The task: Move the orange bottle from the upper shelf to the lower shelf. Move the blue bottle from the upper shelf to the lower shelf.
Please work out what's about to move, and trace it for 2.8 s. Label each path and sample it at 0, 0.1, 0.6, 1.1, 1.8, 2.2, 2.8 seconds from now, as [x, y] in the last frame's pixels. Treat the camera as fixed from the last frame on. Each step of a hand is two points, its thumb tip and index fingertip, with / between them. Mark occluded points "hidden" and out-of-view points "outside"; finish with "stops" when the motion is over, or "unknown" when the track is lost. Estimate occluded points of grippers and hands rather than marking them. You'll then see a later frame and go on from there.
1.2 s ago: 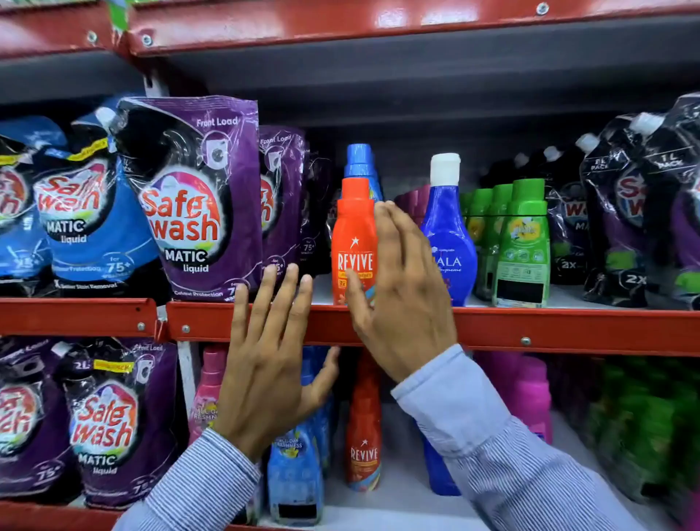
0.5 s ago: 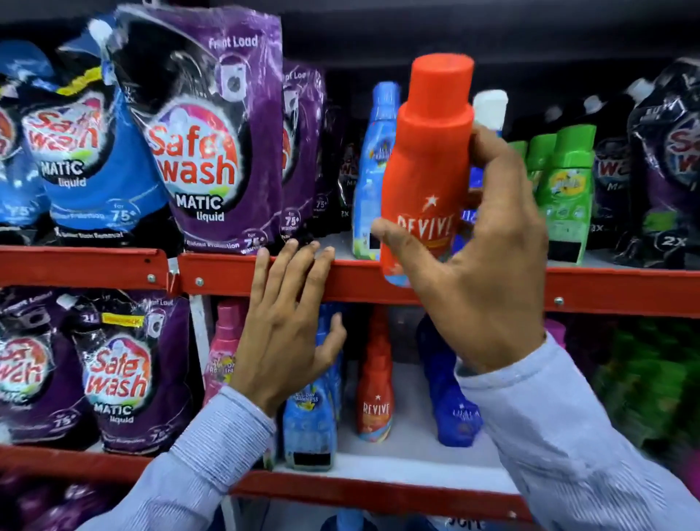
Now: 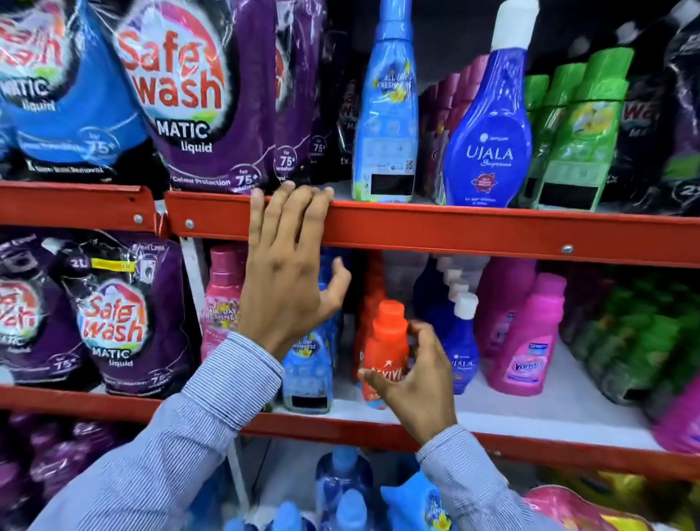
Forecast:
orange Revive bottle: [386, 353] [381, 358] [368, 367] [376, 374] stops
dark blue Ujala bottle with white cap: [491, 120] [491, 120] [491, 120] [491, 120] [534, 85] [567, 254] [466, 369]
left hand: [334, 255]/[318, 189] [335, 256]/[319, 190] [336, 257]/[319, 191] [373, 259]/[349, 181] [413, 261]/[414, 187] [416, 257]/[413, 187] [413, 252]/[409, 188]
right hand: [357, 376]/[397, 328] [353, 381]/[392, 335] [346, 392]/[381, 341] [440, 249]/[499, 176] [475, 130]/[602, 39] [506, 296]/[608, 226] [435, 398]/[479, 353]

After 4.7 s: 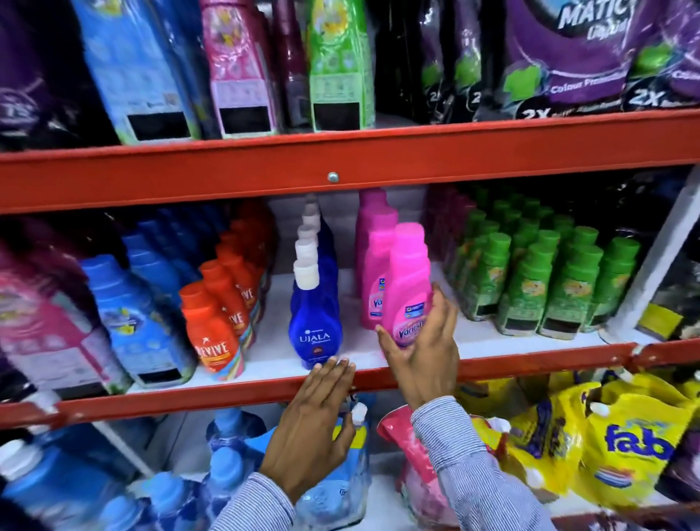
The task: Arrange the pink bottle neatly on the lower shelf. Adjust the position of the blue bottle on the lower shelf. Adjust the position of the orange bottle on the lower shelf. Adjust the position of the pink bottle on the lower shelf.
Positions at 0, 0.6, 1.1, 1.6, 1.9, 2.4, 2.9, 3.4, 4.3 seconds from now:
pink Vanish bottle: [407, 286] [398, 293] stops
left hand: [352, 419]/[352, 370] [327, 406]/[329, 369] [304, 351]/[292, 329] [299, 348]/[290, 324] [212, 368]/[214, 359] [206, 364]/[204, 339] [213, 363]/[208, 339] [234, 365]/[234, 348] [388, 360]/[368, 319]
right hand: [377, 326]/[432, 286] [383, 327]/[417, 300] [347, 347]/[335, 319] [344, 347]/[339, 320] [330, 360]/[325, 348] [236, 352]/[235, 333] [241, 354]/[240, 337] [332, 368]/[322, 359] [426, 350]/[409, 312]

